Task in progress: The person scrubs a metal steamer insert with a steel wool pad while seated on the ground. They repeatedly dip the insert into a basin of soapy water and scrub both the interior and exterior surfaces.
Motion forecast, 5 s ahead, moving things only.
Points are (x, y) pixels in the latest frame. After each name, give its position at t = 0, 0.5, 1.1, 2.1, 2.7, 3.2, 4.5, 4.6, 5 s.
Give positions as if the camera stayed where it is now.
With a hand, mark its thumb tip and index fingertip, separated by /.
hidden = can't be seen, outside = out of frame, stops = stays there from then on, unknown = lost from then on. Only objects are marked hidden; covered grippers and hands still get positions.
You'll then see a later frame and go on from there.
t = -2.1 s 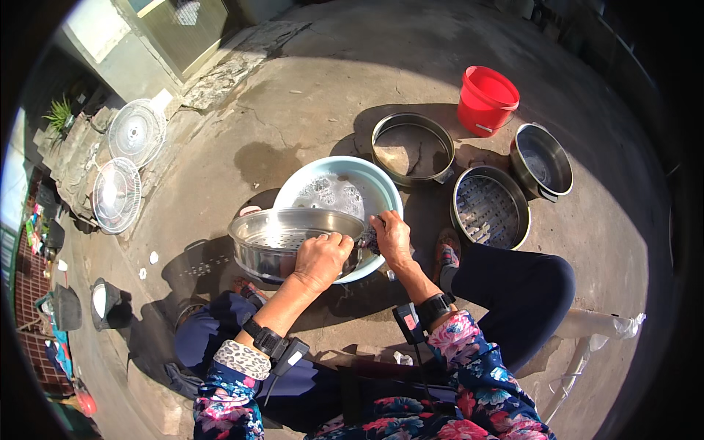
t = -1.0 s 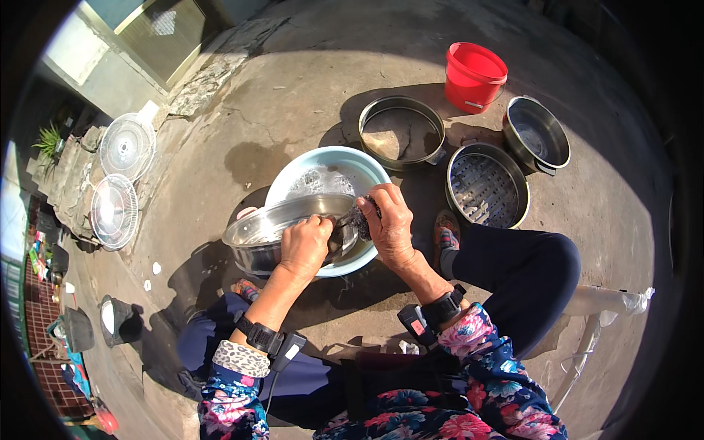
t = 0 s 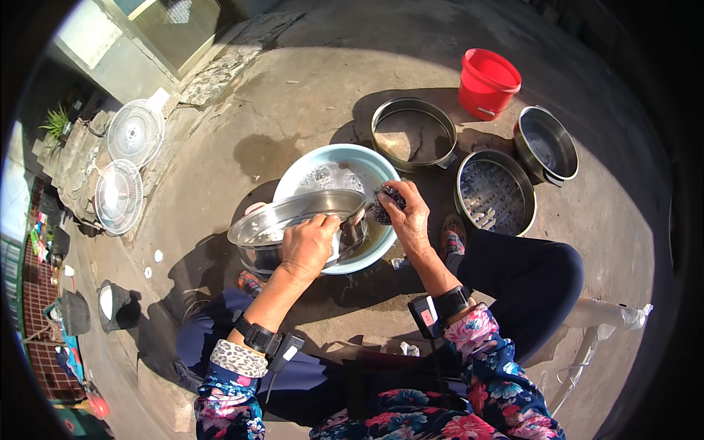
perforated steel steamer insert: (297, 229) (294, 231) (286, 238) (276, 241) (278, 240) (275, 241) (267, 243) (265, 243) (276, 235)
steel wool pad: (386, 205) (358, 208) (362, 202) (346, 212) (360, 210) (353, 206) (321, 208) (329, 198) (341, 202)
left hand: (328, 229)/(333, 224) (329, 224)/(332, 221) (323, 232)/(326, 226) (326, 237)/(325, 232) (323, 243)/(324, 238) (315, 235)/(311, 233) (297, 231)/(294, 231) (297, 232)/(294, 230) (306, 235)/(301, 230)
right hand: (380, 198)/(384, 190) (358, 202)/(363, 195) (349, 199)/(355, 192) (343, 211)/(348, 205) (349, 207)/(356, 203) (343, 196)/(348, 191) (311, 199)/(314, 191) (318, 186)/(324, 180) (331, 190)/(338, 187)

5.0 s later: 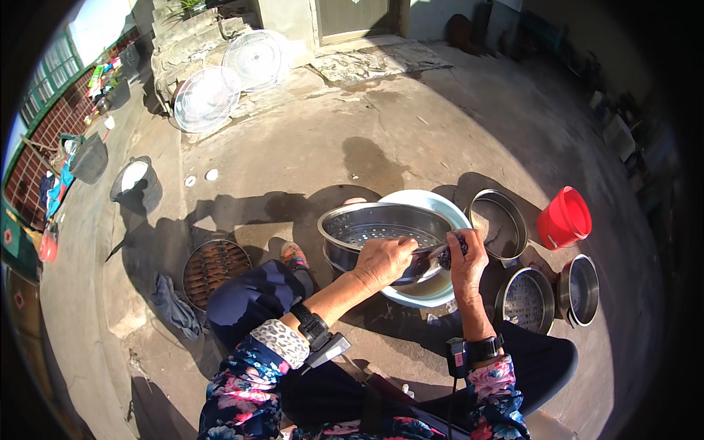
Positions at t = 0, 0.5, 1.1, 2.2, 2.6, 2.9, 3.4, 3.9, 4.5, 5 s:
perforated steel steamer insert: (384, 240) (378, 234) (383, 233) (404, 242) (403, 238) (412, 231) (409, 235) (407, 234) (412, 239) (423, 244)
steel wool pad: (453, 249) (431, 257) (421, 258) (449, 242) (447, 238) (418, 239) (431, 245) (448, 234) (454, 252) (442, 259)
left hand: (409, 256)/(409, 250) (400, 260)/(406, 255) (400, 256)/(407, 249) (407, 245)/(413, 240) (407, 243)/(409, 238) (405, 236)/(408, 235) (405, 241)/(410, 237) (399, 245)/(408, 238) (402, 252)/(403, 246) (403, 265)/(405, 251)
right hand: (452, 235)/(457, 237) (430, 249)/(436, 245) (421, 253)/(428, 245) (452, 230)/(458, 222) (448, 227)/(453, 218) (421, 244)/(425, 230) (434, 235)/(439, 226) (448, 221)/(452, 217) (461, 234)/(456, 235) (442, 248)/(448, 243)

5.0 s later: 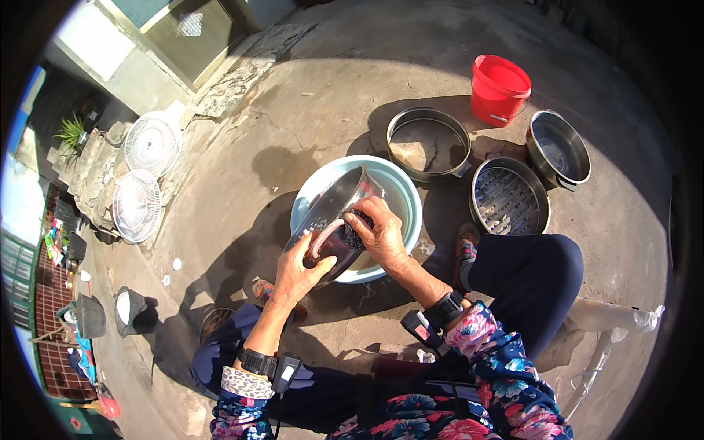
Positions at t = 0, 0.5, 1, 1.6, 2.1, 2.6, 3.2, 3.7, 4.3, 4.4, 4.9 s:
perforated steel steamer insert: (332, 225) (344, 224) (341, 218) (344, 229) (349, 224) (352, 225) (355, 226) (360, 223) (355, 222) (354, 223) (352, 217)
steel wool pad: (355, 230) (375, 221) (352, 239) (386, 206) (345, 233) (343, 230) (375, 215) (343, 241) (348, 239) stops
left hand: (324, 257)/(319, 243) (315, 256)/(315, 249) (316, 253)/(319, 242) (328, 258)/(331, 248) (310, 254)/(318, 245) (319, 251)/(322, 245) (328, 250)/(333, 243) (325, 249)/(328, 243) (312, 266)/(322, 242) (309, 268)/(319, 244) (338, 244)/(342, 222)
right hand: (347, 219)/(352, 211) (364, 208)/(367, 202) (352, 234)/(352, 225) (375, 199)/(378, 192) (347, 246)/(348, 214) (348, 242)/(346, 224) (370, 220)/(368, 204) (347, 242)/(345, 216) (337, 256)/(330, 234) (337, 254)/(330, 233) (355, 244)/(356, 224)

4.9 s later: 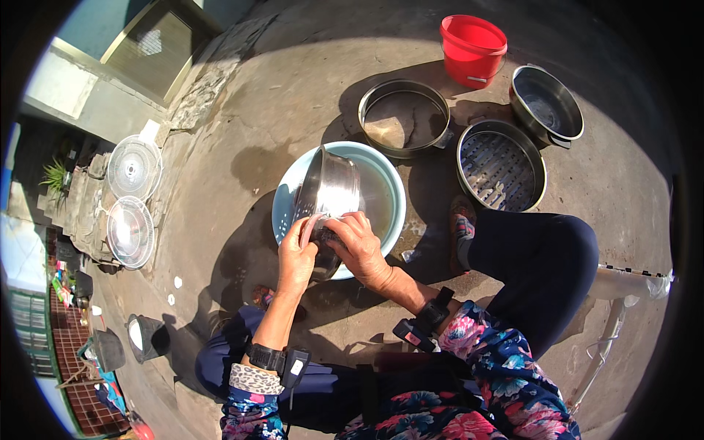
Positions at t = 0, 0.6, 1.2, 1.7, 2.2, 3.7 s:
perforated steel steamer insert: (328, 212) (331, 212) (318, 217) (323, 223) (318, 219) (326, 232)
steel wool pad: (329, 234) (342, 221) (353, 227) (378, 199) (337, 224) (373, 203)
left hand: (318, 243)/(319, 219) (322, 257)/(319, 218) (286, 266)/(287, 236) (280, 274)/(288, 259) (289, 243)/(282, 260) (300, 262)/(289, 265)
right hand: (335, 241)/(330, 222) (342, 223)/(343, 199) (347, 233)/(348, 218) (372, 203)/(374, 189) (336, 226)/(336, 213) (358, 200)/(364, 192)

